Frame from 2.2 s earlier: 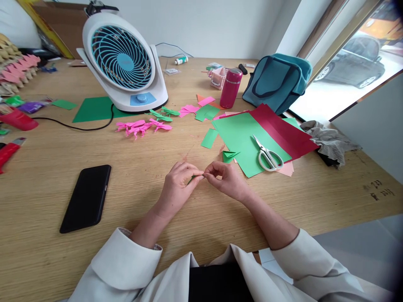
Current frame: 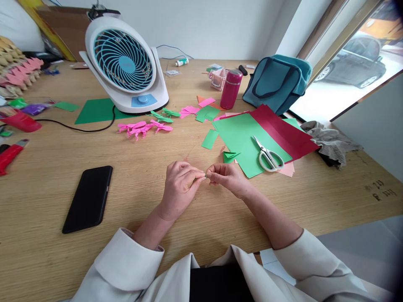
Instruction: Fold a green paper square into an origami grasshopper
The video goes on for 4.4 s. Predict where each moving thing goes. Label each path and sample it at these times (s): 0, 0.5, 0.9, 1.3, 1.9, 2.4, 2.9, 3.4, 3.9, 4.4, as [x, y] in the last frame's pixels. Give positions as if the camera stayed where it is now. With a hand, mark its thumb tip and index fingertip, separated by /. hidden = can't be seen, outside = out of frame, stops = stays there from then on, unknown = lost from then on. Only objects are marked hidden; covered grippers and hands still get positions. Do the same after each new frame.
left hand: [203, 176]/[205, 178] [201, 175]/[202, 180] [199, 176]/[202, 179] [201, 175]/[201, 178] [203, 177]/[202, 180] [198, 173]/[199, 177] [202, 172]/[200, 177] [195, 166]/[199, 167] [194, 178]/[211, 173] [202, 179]/[210, 176]
right hand: [204, 176]/[208, 179] [208, 174]/[212, 178] [209, 171]/[211, 175] [207, 176]/[205, 178] [208, 177]/[206, 179] [217, 168]/[216, 173] [202, 178]/[201, 172] [201, 179]/[204, 179] [207, 177]/[204, 180] [209, 179]/[212, 182]

